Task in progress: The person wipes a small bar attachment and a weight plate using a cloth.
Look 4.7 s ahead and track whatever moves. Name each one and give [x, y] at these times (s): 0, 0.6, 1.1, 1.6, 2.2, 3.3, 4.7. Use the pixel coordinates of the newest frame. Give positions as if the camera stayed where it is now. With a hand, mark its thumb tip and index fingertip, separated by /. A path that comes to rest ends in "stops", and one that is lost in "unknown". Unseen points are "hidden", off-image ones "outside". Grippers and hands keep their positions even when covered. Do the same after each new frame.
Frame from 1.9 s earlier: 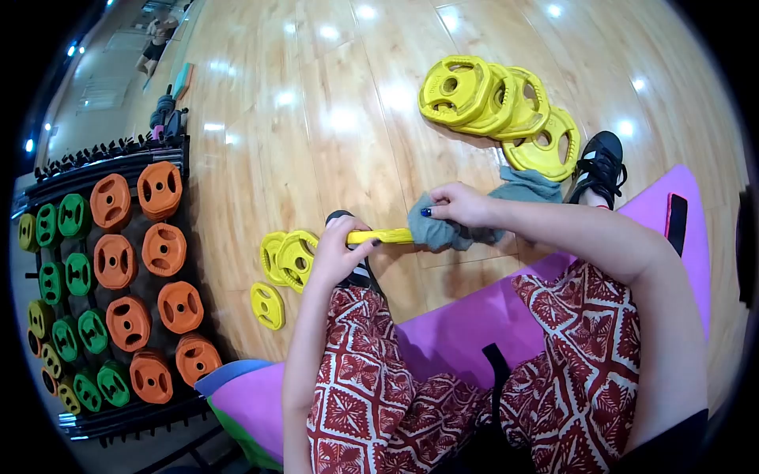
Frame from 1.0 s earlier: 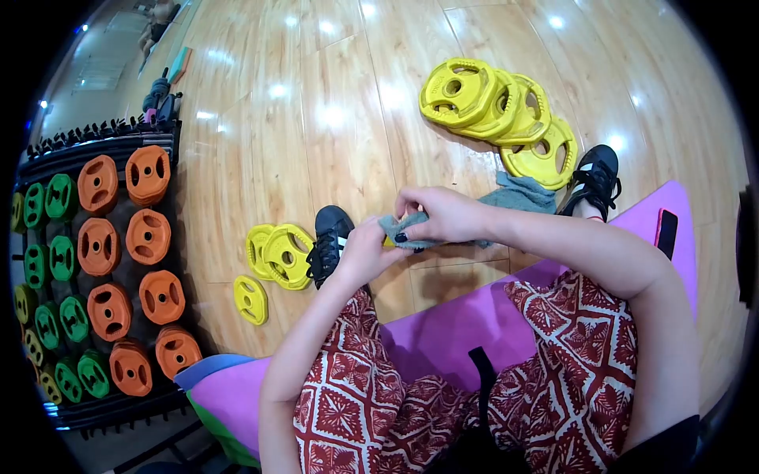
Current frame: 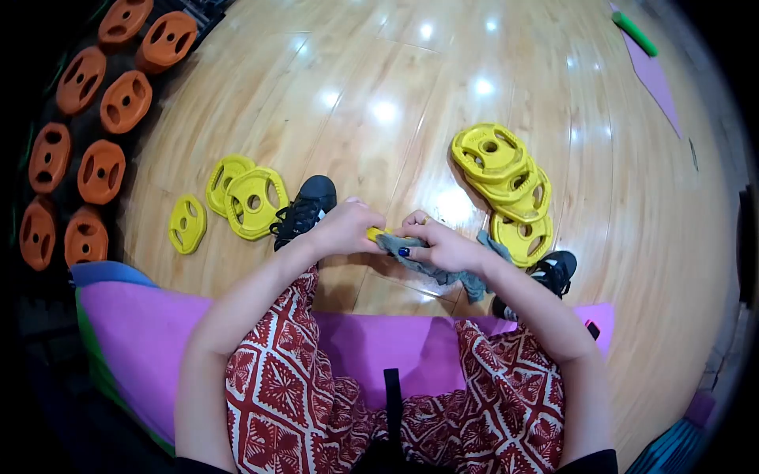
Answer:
yellow weight plate: [378, 236] [375, 237] [379, 238] hidden hidden [377, 227] [385, 210]
left hand: [384, 250]/[373, 234] [376, 253]/[365, 237] [385, 251]/[376, 236] [380, 248]/[379, 236] [384, 249]/[376, 233] [379, 243]/[369, 228] [386, 226]/[376, 220]
right hand: [410, 258]/[392, 242] [400, 254]/[392, 247] [401, 243]/[400, 240] [391, 243]/[403, 237] [396, 242]/[401, 236] [407, 232]/[393, 222] [415, 218]/[425, 220]

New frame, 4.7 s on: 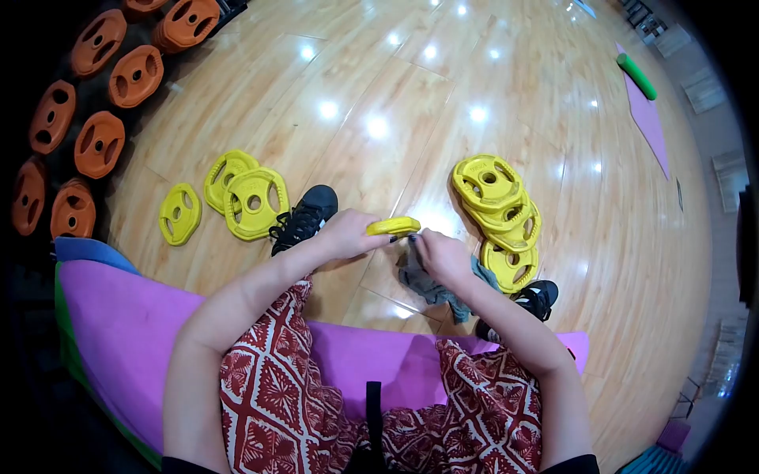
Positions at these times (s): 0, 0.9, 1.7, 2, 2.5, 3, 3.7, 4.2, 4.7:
yellow weight plate: [390, 228] [390, 231] [382, 229] [400, 231] [407, 234] [403, 250] [412, 226] [398, 233] [400, 229]
gray-green cloth: [436, 284] [435, 287] [442, 284] [442, 278] [442, 278] [441, 281] [452, 282] [443, 265] [443, 264]
left hand: [390, 243]/[379, 236] [403, 248]/[394, 240] [395, 234]/[382, 232] [406, 243]/[391, 240] [409, 245]/[396, 239] [398, 265]/[383, 255] [401, 255]/[387, 246] [404, 245]/[390, 240] [405, 239]/[392, 235]
right hand: [417, 238]/[425, 240] [399, 229]/[411, 236] [400, 214]/[410, 220] [428, 205]/[434, 213] [440, 213]/[447, 222] [419, 256]/[417, 228] [406, 238]/[406, 220] [426, 191]/[427, 179] [435, 186]/[437, 178]

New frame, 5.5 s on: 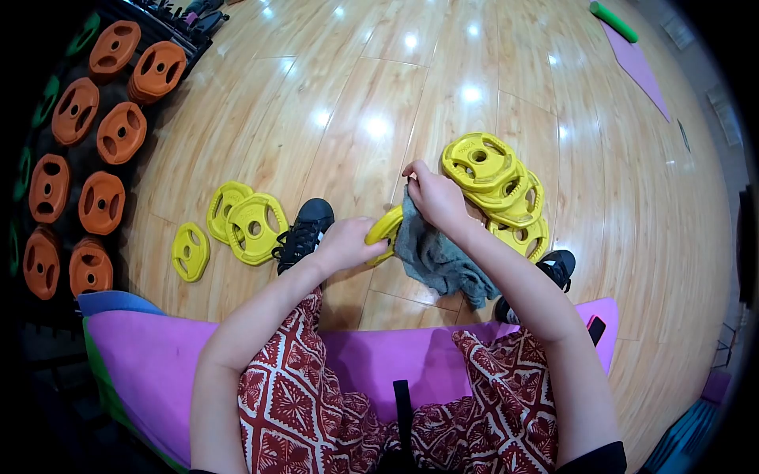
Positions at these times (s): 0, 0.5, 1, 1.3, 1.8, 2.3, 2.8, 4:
yellow weight plate: [385, 231] [373, 239] [365, 234] [374, 261] [370, 269] [375, 261] stops
gray-green cloth: [439, 256] [418, 259] [419, 270] [442, 272] [422, 271] [440, 268] [428, 267] [428, 269]
left hand: [386, 244]/[373, 235] [370, 252]/[370, 243] [357, 245]/[358, 243] [358, 265]/[362, 265] [361, 258]/[361, 257] [362, 258]/[360, 257] [357, 260]/[359, 252] [365, 259]/[362, 254]
right hand: [413, 182]/[412, 174] [390, 191]/[391, 184] [363, 243]/[368, 220] [394, 245]/[399, 236] [358, 235]/[367, 231] [380, 226]/[390, 223] [360, 225]/[372, 223] [356, 233]/[364, 223]

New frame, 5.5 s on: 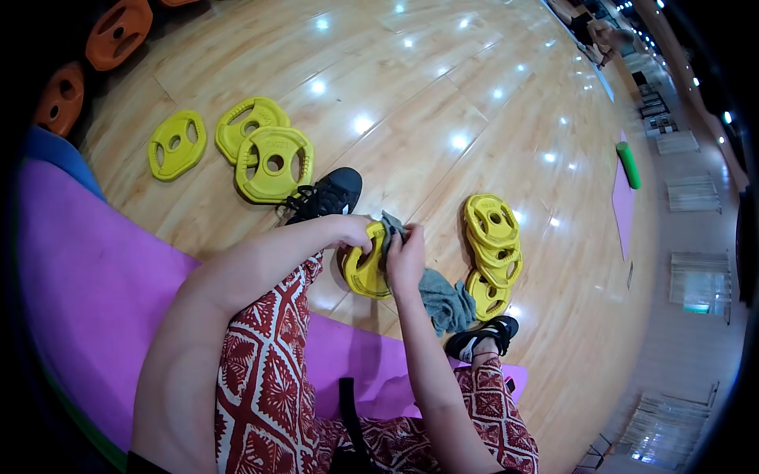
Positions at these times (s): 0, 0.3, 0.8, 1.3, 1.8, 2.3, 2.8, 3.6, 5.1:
yellow weight plate: [370, 262] [379, 260] [373, 261] [378, 256] [380, 260] [383, 258] [381, 258] [440, 219] [479, 207]
gray-green cloth: [439, 293] [439, 294] [441, 292] [444, 299] [451, 297] [450, 305] [482, 313] [457, 302] [457, 302]
left hand: [364, 254]/[370, 246] [362, 253]/[365, 247] [364, 255]/[368, 249] [361, 250]/[365, 246] [366, 253]/[363, 252] [372, 250]/[377, 247] [376, 251]/[387, 243] [385, 230]/[387, 224] [246, 166]/[231, 165]
right hand: [399, 235]/[407, 230] [413, 247]/[419, 247] [404, 226]/[408, 233] [382, 257]/[386, 262] [402, 278]/[407, 287] [377, 294]/[384, 298] [417, 284]/[428, 275] [466, 233]/[462, 234] [299, 231]/[292, 216]

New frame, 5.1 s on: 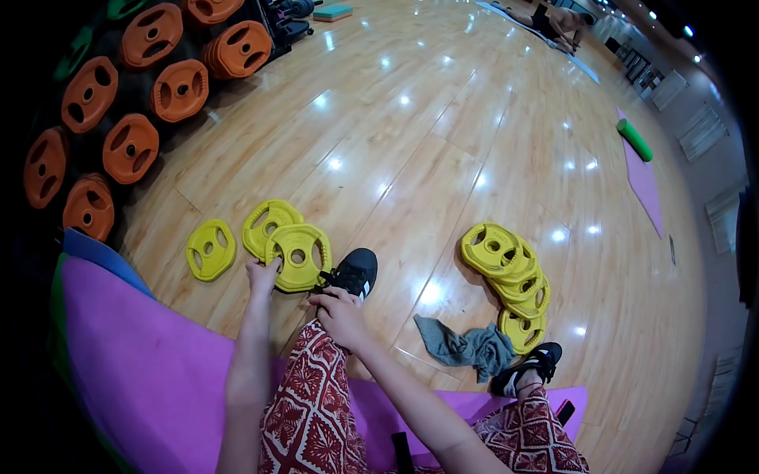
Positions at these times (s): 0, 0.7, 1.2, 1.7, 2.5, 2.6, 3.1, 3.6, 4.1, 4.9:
gray-green cloth: [467, 346] [467, 346] [491, 348] [510, 348] [512, 377] [513, 376] [508, 365] [501, 360] [491, 353] [490, 354]
yellow weight plate: [298, 256] [390, 250] [425, 315] [417, 337] [444, 334] [447, 334] [463, 332] [440, 332] [439, 329] hidden
left hand: [271, 259]/[258, 259] [394, 266]/[381, 256] [432, 322]/[427, 313] [434, 339]/[441, 327] [446, 338]/[454, 317] [448, 333]/[457, 312] [455, 348]/[457, 326] [457, 341]/[446, 330] [451, 316]/[440, 314] [454, 333]/[444, 321]
right hand: [322, 310]/[314, 298] [405, 310]/[418, 292] [435, 339]/[444, 334] [448, 313]/[452, 306] [452, 323]/[455, 313] [454, 326]/[454, 317] [461, 335]/[466, 322] [463, 323]/[459, 319] [466, 324]/[460, 320] [471, 328]/[476, 314]

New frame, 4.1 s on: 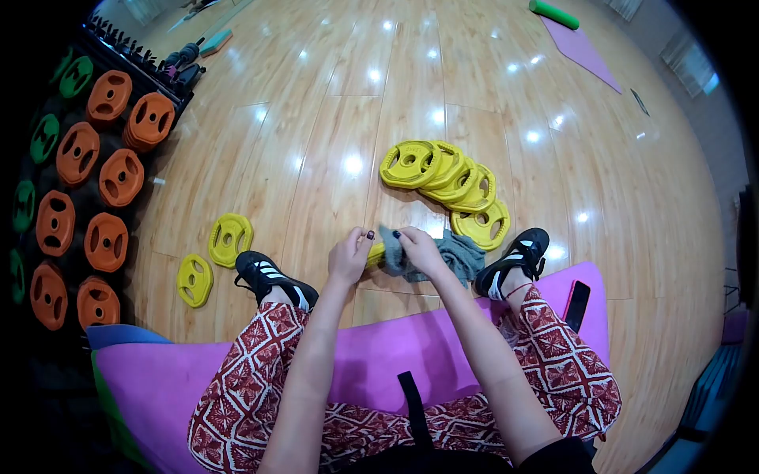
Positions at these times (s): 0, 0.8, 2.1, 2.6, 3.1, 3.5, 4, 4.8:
yellow weight plate: [375, 252] hidden hidden [381, 257] [384, 245] [395, 248] stops
left hand: [371, 236]/[367, 239] [386, 250]/[377, 243] [373, 249]/[373, 246] [353, 245]/[359, 241] [356, 254]/[366, 249] [381, 260]/[381, 253] [378, 266]/[377, 261] [367, 268]/[375, 265]
right hand: [395, 237]/[393, 237] [402, 239]/[406, 225] [373, 258]/[374, 239] [362, 268]/[368, 243] [364, 255]/[365, 236] [364, 270]/[367, 247] [368, 260]/[366, 243] [345, 274]/[342, 259]

